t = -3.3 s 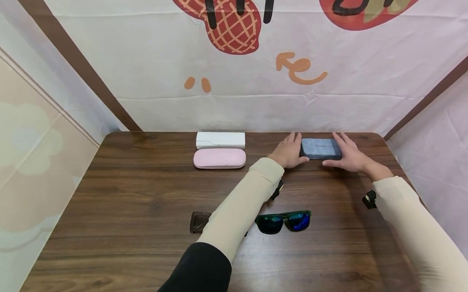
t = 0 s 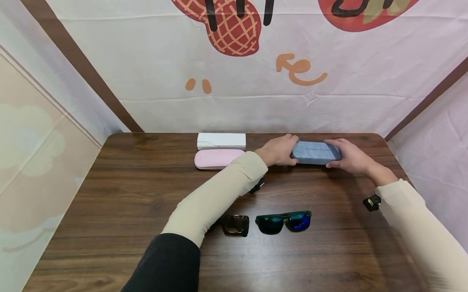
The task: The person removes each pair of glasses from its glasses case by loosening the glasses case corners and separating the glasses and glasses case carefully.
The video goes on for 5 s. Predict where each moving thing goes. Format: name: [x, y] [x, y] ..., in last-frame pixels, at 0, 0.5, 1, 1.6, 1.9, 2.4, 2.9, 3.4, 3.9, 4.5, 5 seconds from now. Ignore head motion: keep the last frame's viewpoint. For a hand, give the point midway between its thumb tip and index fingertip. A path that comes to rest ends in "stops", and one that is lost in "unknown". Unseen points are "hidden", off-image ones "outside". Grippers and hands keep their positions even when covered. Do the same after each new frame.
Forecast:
blue glasses case: [316, 152] [309, 156] [300, 161] [287, 170] [282, 176] [279, 180] stops
left hand: [288, 151] [282, 155] [273, 160] [262, 169] [257, 175] [253, 180] stops
right hand: [316, 153] [310, 156] [302, 162] [290, 170] [285, 175] [281, 180] [281, 181] [282, 180] [283, 181] [284, 180] [285, 176]

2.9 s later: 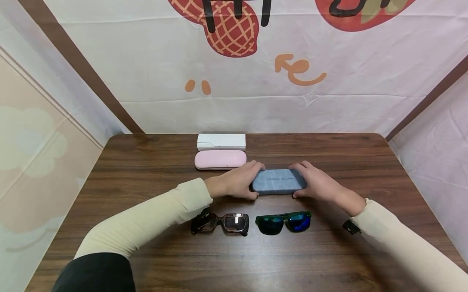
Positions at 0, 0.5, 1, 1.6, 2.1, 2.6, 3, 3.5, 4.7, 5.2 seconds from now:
right hand: [280, 181] [282, 180] [283, 181] [283, 180] [285, 176] [285, 173] [285, 171] [288, 166] [286, 164] [286, 154]

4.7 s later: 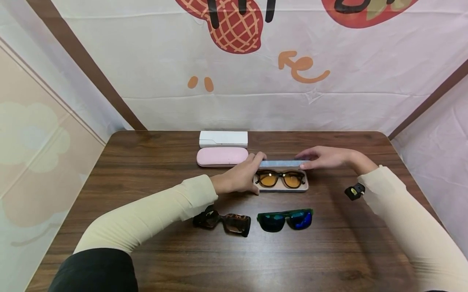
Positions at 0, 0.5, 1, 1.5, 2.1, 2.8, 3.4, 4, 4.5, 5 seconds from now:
right hand: [288, 161] [288, 152] [285, 154] [282, 158] [278, 170] [274, 184] [270, 184] [269, 181] stops

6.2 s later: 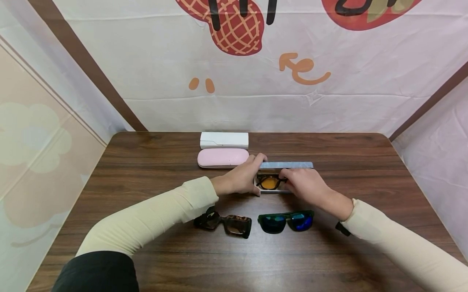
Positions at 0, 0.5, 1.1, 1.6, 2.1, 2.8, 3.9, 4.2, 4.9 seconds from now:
amber-lens sunglasses: [281, 182] [281, 183] [281, 183] [283, 183] [289, 185] [299, 187] [322, 205] [329, 208] [340, 213]
right hand: [272, 183] [272, 184] [273, 184] [274, 185] [280, 186] [291, 189] [315, 205] [321, 207] [331, 211]

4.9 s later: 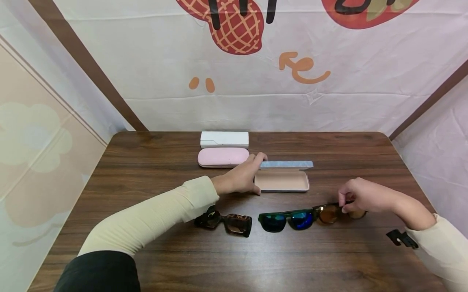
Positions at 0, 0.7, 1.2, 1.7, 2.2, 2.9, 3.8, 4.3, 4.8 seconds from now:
right hand: [332, 210] [336, 212] [336, 213] [336, 213] [336, 213] [334, 211] [324, 191] [321, 177] [319, 169]

